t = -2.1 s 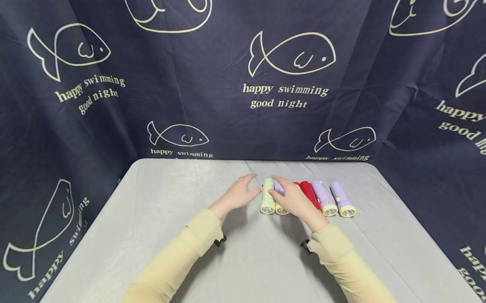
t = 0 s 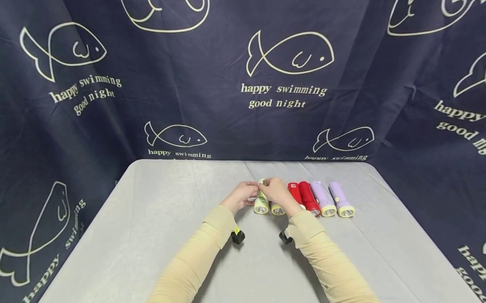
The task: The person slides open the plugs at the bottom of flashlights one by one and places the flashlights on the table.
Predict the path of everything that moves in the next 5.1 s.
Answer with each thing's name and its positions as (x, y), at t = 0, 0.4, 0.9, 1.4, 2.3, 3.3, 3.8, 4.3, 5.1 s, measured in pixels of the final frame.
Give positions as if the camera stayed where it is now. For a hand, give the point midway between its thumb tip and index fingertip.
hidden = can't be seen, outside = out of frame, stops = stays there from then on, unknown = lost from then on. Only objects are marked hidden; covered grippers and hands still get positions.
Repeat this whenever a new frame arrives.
light green flashlight: (262, 197) (260, 197) (258, 191) (257, 187) (252, 186) (255, 186) (255, 193) stops
left hand: (264, 186) (263, 187) (262, 182) (261, 178) (255, 178) (257, 178) (257, 185) (255, 185) (260, 183)
right hand: (266, 184) (265, 182) (262, 177) (261, 174) (259, 178) (264, 175) (261, 180) stops

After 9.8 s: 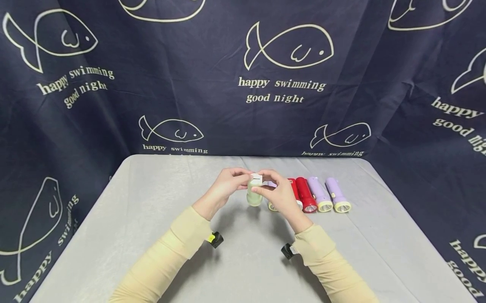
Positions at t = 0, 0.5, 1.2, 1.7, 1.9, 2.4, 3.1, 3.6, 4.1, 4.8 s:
light green flashlight: (255, 189) (254, 191) (252, 191) (252, 191) (252, 190) (252, 189) (249, 187) (249, 185) stops
left hand: (257, 178) (257, 179) (257, 179) (257, 179) (257, 180) (257, 175) (251, 177) (248, 184) stops
right hand: (259, 182) (258, 183) (255, 184) (254, 184) (254, 184) (256, 181) (255, 175) (255, 171) stops

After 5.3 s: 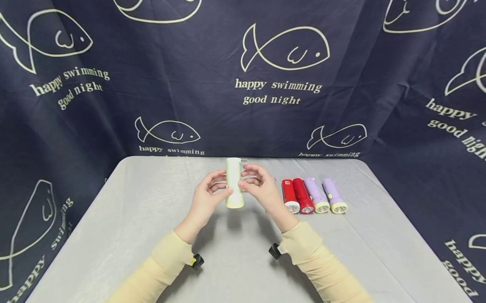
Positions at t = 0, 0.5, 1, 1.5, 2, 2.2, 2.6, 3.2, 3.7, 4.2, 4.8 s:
light green flashlight: (234, 183) (224, 182) (218, 184) (211, 185) (201, 185) (196, 186) (190, 187) (185, 189) (182, 191) stops
left hand: (234, 181) (224, 181) (219, 181) (210, 182) (199, 182) (196, 182) (189, 183) (185, 185) stops
right hand: (246, 176) (234, 182) (228, 182) (219, 182) (208, 182) (204, 183) (197, 185) (192, 187) (189, 191) stops

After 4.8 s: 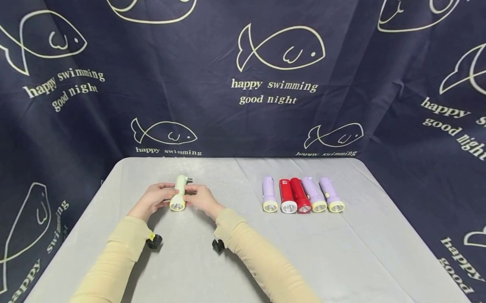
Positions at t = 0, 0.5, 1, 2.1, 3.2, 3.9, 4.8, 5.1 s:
left hand: (180, 189) (180, 189) (183, 185) (210, 178) (239, 182) (254, 183) (269, 187) (271, 188)
right hand: (186, 193) (192, 191) (202, 184) (231, 172) (266, 176) (274, 183) stops

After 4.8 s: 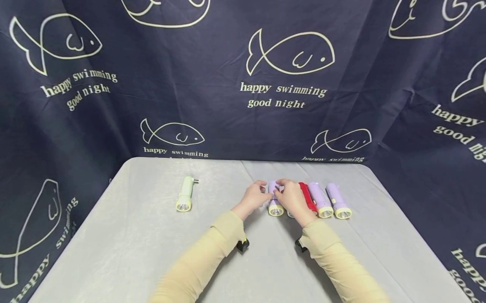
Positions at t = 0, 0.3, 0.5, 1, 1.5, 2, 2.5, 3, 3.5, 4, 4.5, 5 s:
purple flashlight: (275, 198) (274, 198) (275, 198) (274, 198) (273, 198) (270, 193) (267, 188) stops
left hand: (274, 190) (277, 191) (277, 193) (276, 193) (276, 193) (274, 188) (271, 183) (268, 182) stops
right hand: (281, 187) (281, 186) (282, 186) (280, 188) (279, 187) (278, 182) (276, 178) stops

